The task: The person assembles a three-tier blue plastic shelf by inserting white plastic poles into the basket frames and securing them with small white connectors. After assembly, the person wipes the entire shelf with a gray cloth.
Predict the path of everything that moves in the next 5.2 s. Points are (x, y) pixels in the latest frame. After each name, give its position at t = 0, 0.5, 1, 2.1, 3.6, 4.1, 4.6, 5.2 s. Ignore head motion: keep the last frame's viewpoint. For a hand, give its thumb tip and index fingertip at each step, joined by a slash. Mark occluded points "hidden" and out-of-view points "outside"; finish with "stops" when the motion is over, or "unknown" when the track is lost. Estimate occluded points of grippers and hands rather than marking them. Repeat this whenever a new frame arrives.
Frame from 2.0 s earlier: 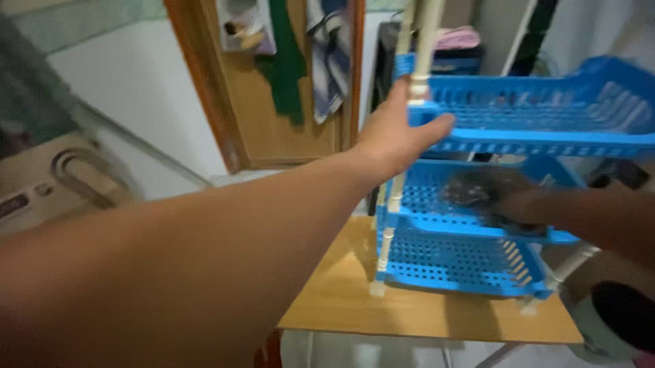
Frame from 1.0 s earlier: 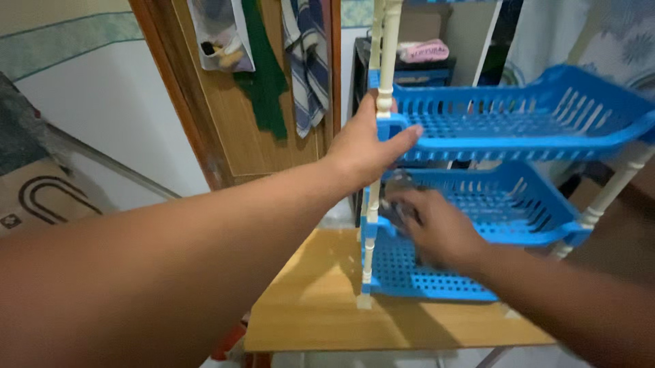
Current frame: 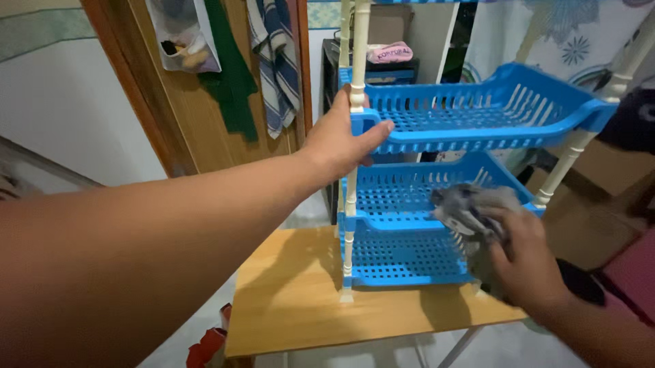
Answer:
gray cloth: (475, 215) (473, 275) (418, 248) (469, 129) (609, 18) (532, 26) (535, 22) (546, 32)
left hand: (391, 128)/(366, 102) (398, 125)/(370, 88) (357, 114)/(332, 83) (387, 132)/(362, 106) outside outside outside outside
right hand: (487, 252)/(481, 220) (447, 282)/(441, 279) (444, 258)/(433, 238) (461, 111)/(476, 99) outside (489, 8)/(493, 11) (469, 8)/(479, 15) (462, 20)/(487, 16)

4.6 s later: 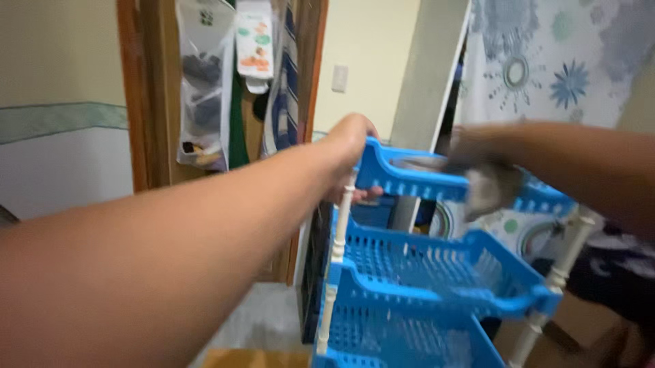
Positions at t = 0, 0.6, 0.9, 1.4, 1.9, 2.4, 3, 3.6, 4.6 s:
gray cloth: (483, 182) (492, 190) (493, 170) (410, 147) (499, 160) (552, 157) (404, 148) (393, 133) (385, 122)
left hand: (378, 138)/(380, 154) (382, 140)/(382, 156) (389, 139)/(387, 155) (365, 110)/(385, 147) (384, 131)/(385, 151) (384, 139)/(384, 156) (380, 133)/(375, 150) (365, 123)/(383, 145) (364, 108)/(371, 144)
right hand: (436, 165)/(444, 170) (432, 172)/(450, 171) (465, 160)/(476, 155) (387, 117)/(382, 129) (499, 164)/(493, 141) (526, 143)/(534, 140) (380, 138)/(379, 140) (374, 112)/(364, 109) (381, 134)/(375, 121)

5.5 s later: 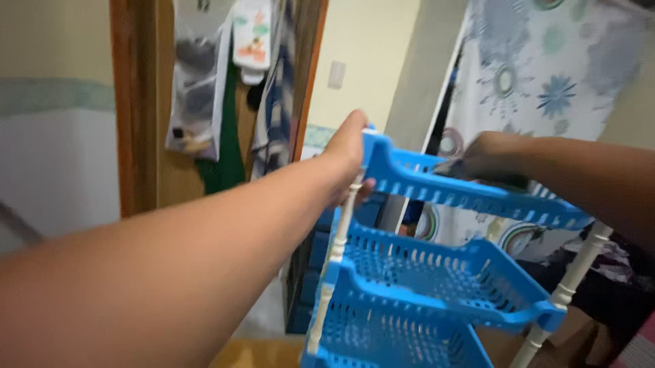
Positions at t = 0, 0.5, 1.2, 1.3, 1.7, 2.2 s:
gray cloth: (481, 174) (403, 142) (367, 180) (385, 239) (387, 256) (402, 254)
left hand: (366, 124)/(369, 155) (365, 123)/(369, 154) (337, 142)/(349, 145) (347, 115)/(361, 140) (364, 114)/(365, 149) (346, 112)/(357, 146)
right hand: (427, 174)/(430, 171) (389, 140)/(380, 143) (418, 224)/(400, 195) (404, 268)/(387, 242) (388, 259)/(372, 246) (413, 255)/(408, 256)

